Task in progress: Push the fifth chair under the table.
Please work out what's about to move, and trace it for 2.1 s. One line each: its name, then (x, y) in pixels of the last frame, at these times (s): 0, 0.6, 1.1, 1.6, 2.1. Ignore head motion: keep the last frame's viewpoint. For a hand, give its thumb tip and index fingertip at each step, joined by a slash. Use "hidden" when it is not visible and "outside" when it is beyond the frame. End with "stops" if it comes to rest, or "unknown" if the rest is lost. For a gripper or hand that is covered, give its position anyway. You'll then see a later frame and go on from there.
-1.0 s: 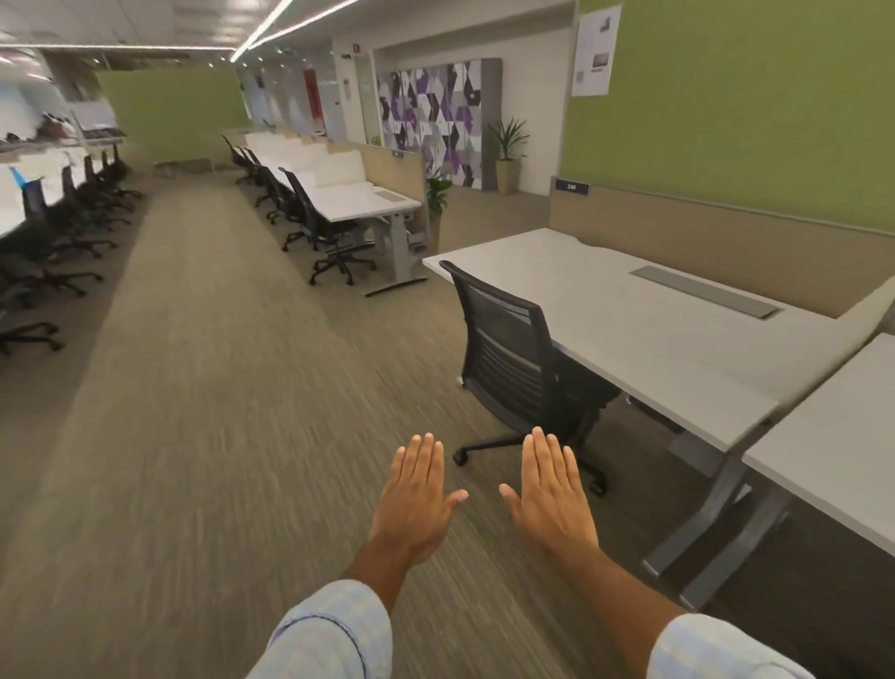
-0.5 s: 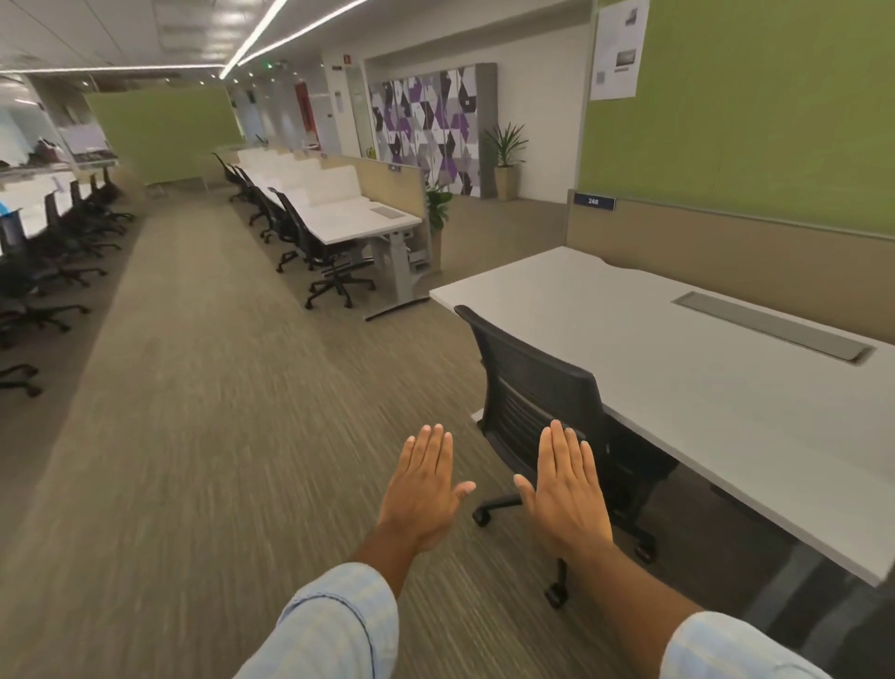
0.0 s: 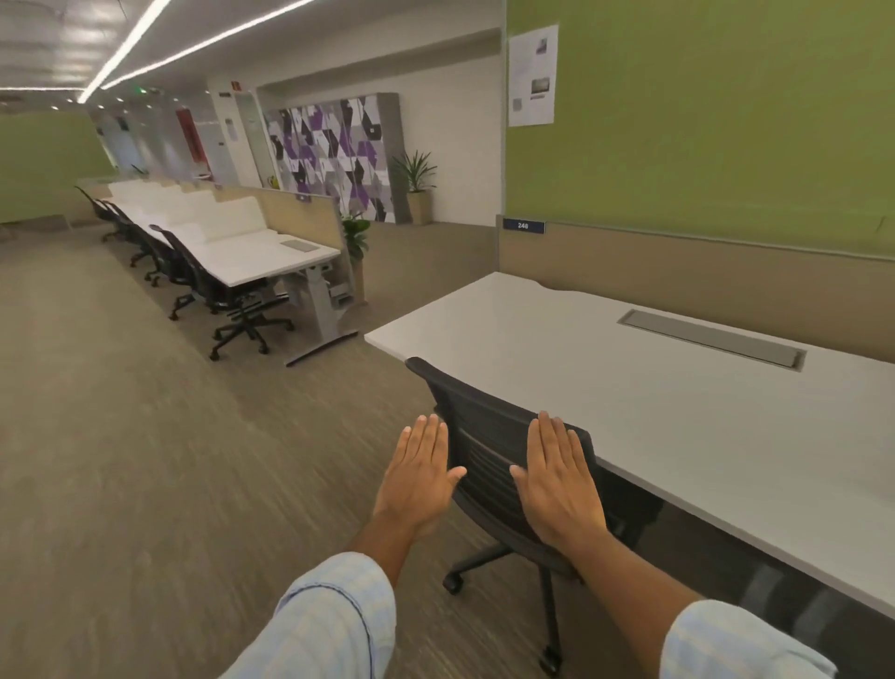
left hand: (462, 464)/(439, 421) (446, 388)/(449, 363) (452, 380)/(460, 364) (459, 374)/(467, 356) (467, 371)/(469, 355)
right hand: (517, 463)/(539, 423) (505, 414)/(536, 397) (507, 406)/(542, 394) (511, 401)/(542, 388) (511, 398)/(551, 383)

